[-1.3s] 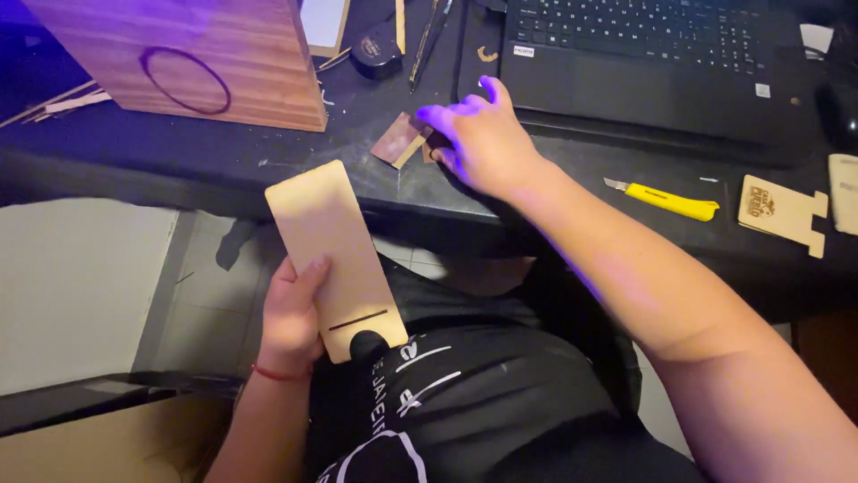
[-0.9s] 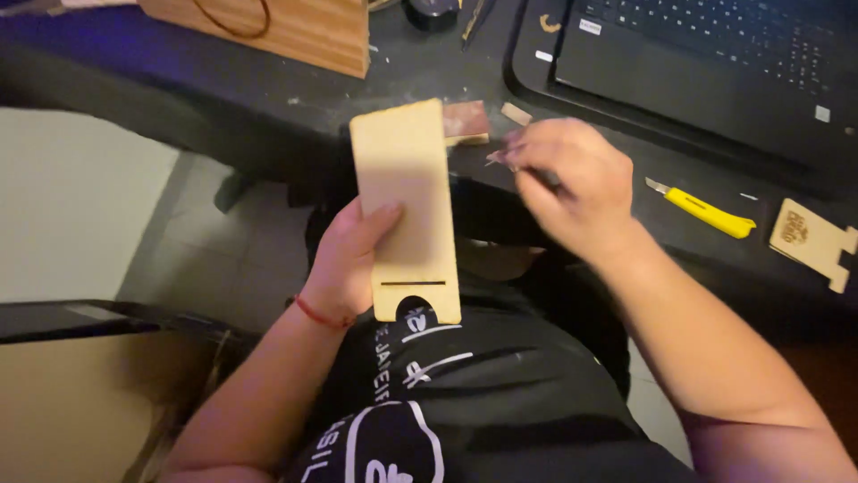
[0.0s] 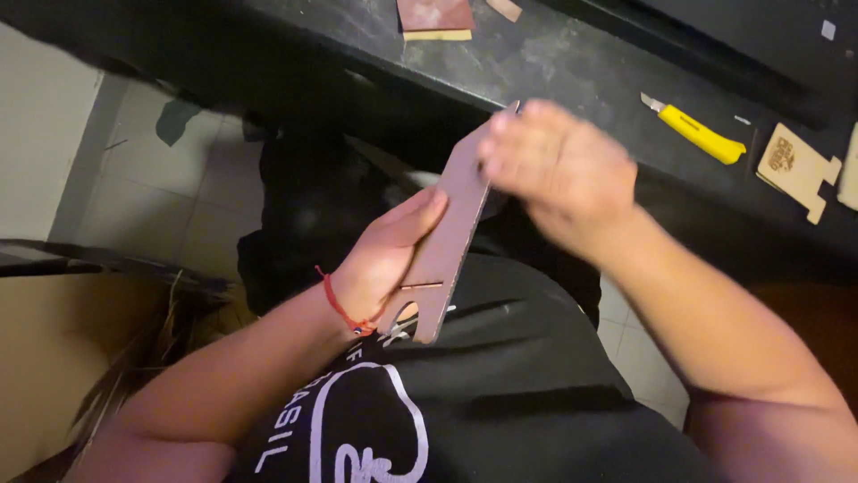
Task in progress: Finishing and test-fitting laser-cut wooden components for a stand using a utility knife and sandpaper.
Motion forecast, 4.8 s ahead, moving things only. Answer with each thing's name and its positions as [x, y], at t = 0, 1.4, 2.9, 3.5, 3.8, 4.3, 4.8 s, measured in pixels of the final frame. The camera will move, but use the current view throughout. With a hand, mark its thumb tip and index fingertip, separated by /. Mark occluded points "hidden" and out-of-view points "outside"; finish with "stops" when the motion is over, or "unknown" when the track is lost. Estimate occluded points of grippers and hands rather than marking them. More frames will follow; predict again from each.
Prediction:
slotted wooden stand panel: [449, 228] [486, 231] [476, 247] [478, 242] [480, 238] [482, 225] [483, 223]
small folded sandpaper piece: hidden [601, 119] [533, 155] [531, 179] [530, 193] [529, 217] [486, 307]
left hand: [441, 199]/[470, 195] [489, 191]/[511, 185] [474, 216]/[492, 210] [475, 212]/[484, 202] [478, 210]/[478, 198] [471, 199]/[491, 199] [468, 197]/[480, 203]
right hand: [515, 184]/[483, 181] [613, 127]/[644, 90] [540, 175]/[534, 162] [528, 266]/[502, 252] [529, 266]/[508, 260] [544, 230]/[526, 218] [519, 314]/[496, 303]

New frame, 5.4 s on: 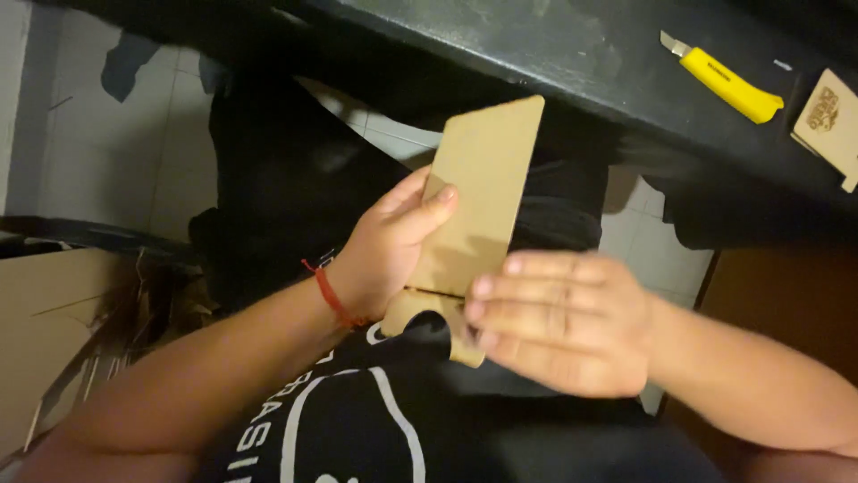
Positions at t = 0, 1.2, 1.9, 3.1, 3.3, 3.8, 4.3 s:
slotted wooden stand panel: [469, 221] [457, 249] [454, 239] [469, 251] [483, 251] [486, 272] [639, 63]
small folded sandpaper piece: [472, 329] [619, 144] [690, 194] [554, 244] [565, 174] [572, 242] [577, 262]
left hand: [452, 190]/[473, 181] [450, 212]/[488, 179] [488, 129]/[437, 189] [502, 188]/[442, 201] [521, 198]/[455, 205] [508, 176]/[478, 213] unknown
right hand: [494, 323]/[480, 311] [647, 139]/[641, 134] [737, 184]/[718, 170] [563, 228]/[584, 239] [591, 146]/[613, 150] [581, 245]/[567, 218] [582, 262]/[581, 246]

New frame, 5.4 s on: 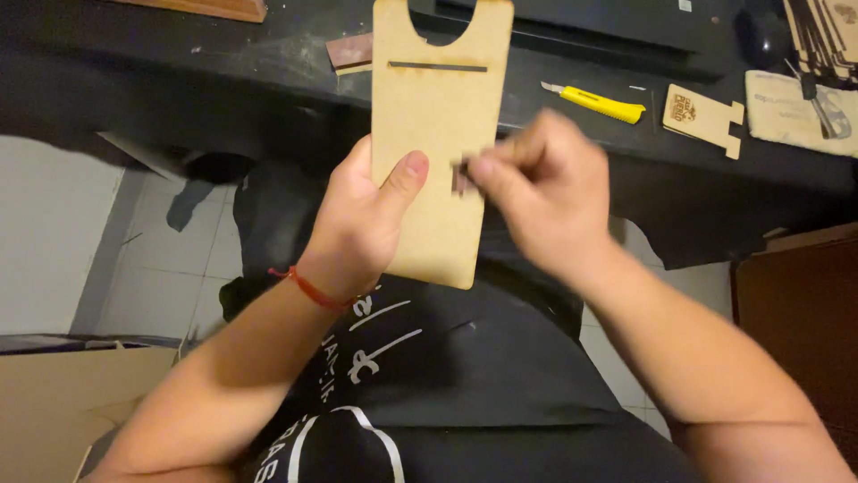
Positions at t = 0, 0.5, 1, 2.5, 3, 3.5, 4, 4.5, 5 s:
slotted wooden stand panel: [436, 141] [433, 131] [450, 131] [470, 169] [473, 172] [492, 158] [479, 157] [471, 156] [465, 150]
small folded sandpaper piece: [464, 176] [467, 286] [489, 125] [614, 101] [562, 147] [562, 133] [561, 143] [569, 140] [637, 48]
left hand: [419, 160]/[426, 142] [408, 128]/[428, 113] [437, 148]/[431, 124] [451, 197]/[431, 161] [445, 207]/[420, 188] [459, 205]/[430, 193] [448, 191]/[421, 188] [438, 194]/[408, 182] [441, 192]/[410, 176]
right hand: [469, 158]/[504, 176] [465, 272]/[482, 270] [499, 107]/[531, 134] [643, 61]/[682, 92] [585, 101]/[608, 119] [583, 106]/[587, 122] [587, 108]/[599, 126] [610, 108]/[616, 134] [654, 50]/[664, 39]

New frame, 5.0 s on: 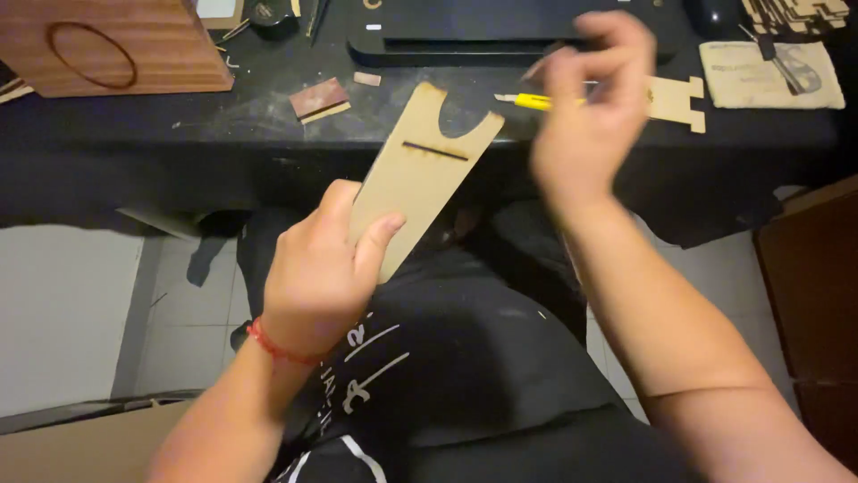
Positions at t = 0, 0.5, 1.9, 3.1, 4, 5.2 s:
slotted wooden stand panel: [413, 181] [424, 223] [405, 210] [262, 245] [339, 182] [374, 134]
small folded sandpaper piece: [539, 67] [462, 198] hidden [450, 119] stops
left hand: [395, 224]/[369, 213] [406, 249]/[381, 253] [382, 236]/[343, 240] [440, 300]/[394, 185] [308, 208]/[305, 158] [438, 282]/[410, 171]
right hand: [557, 65]/[561, 55] [457, 195]/[476, 180] [486, 97]/[502, 104] [383, 203]/[380, 246] [375, 306]/[352, 304] [461, 166]/[355, 149]

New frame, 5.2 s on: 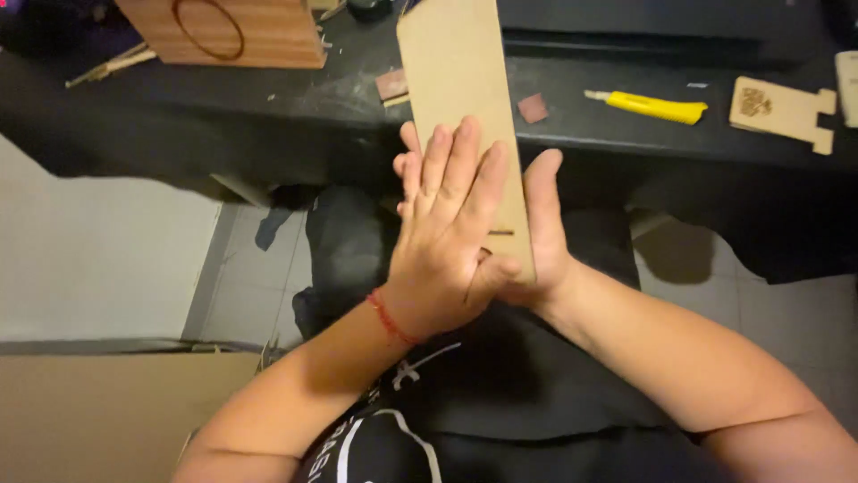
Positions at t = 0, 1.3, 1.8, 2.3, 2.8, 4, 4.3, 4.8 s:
slotted wooden stand panel: [463, 114] [399, 126] [346, 132] [256, 128] [271, 136] [294, 138] [309, 131] [312, 125]
small folded sandpaper piece: [534, 107] [534, 107] [534, 107] [506, 101] [375, 159] [398, 148] [402, 146] [407, 139]
left hand: [510, 273]/[494, 155] [346, 106]/[369, 77] [277, 154]/[394, 102] [185, 158]/[283, 81] [213, 170]/[293, 85] [240, 166]/[311, 84] [248, 160]/[323, 83] [259, 156]/[331, 86]
right hand: [547, 156]/[438, 128] [452, 236]/[438, 224] [478, 191]/[469, 191] [518, 99]/[522, 101] [389, 175]/[374, 171] [398, 214]/[375, 205] [407, 177]/[409, 182] [421, 180]/[409, 182]

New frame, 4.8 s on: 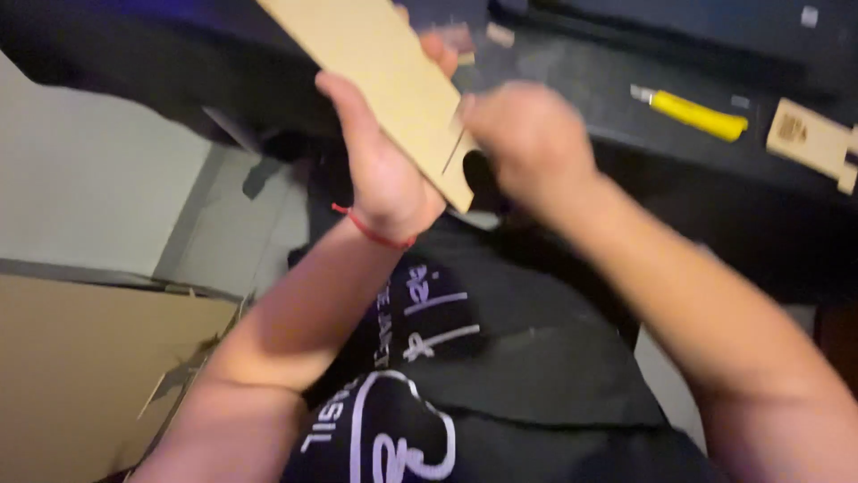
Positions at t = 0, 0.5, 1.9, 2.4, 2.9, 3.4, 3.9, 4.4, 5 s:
slotted wooden stand panel: [379, 74] [370, 66] [182, 328] [288, 372] [461, 182] [501, 132] [521, 143] [522, 134] [568, 123]
small folded sandpaper piece: [464, 110] [565, 85] [600, 173] [575, 151] [570, 166] [552, 188] [560, 182] [600, 166] [587, 166]
left hand: [318, 97]/[407, 34] [289, 87]/[408, 4] [259, 343]/[280, 297] outside [504, 209]/[464, 110] [524, 192]/[496, 87] [536, 197]/[518, 91] [530, 138]/[474, 12] [570, 180]/[569, 149]
right hand: [470, 156]/[457, 156] [589, 99]/[563, 88] [619, 148]/[620, 157] [587, 127]/[589, 124] [559, 192]/[568, 139] [538, 204]/[557, 186] [549, 203]/[557, 169] [595, 159]/[616, 116] [582, 168]/[592, 161]

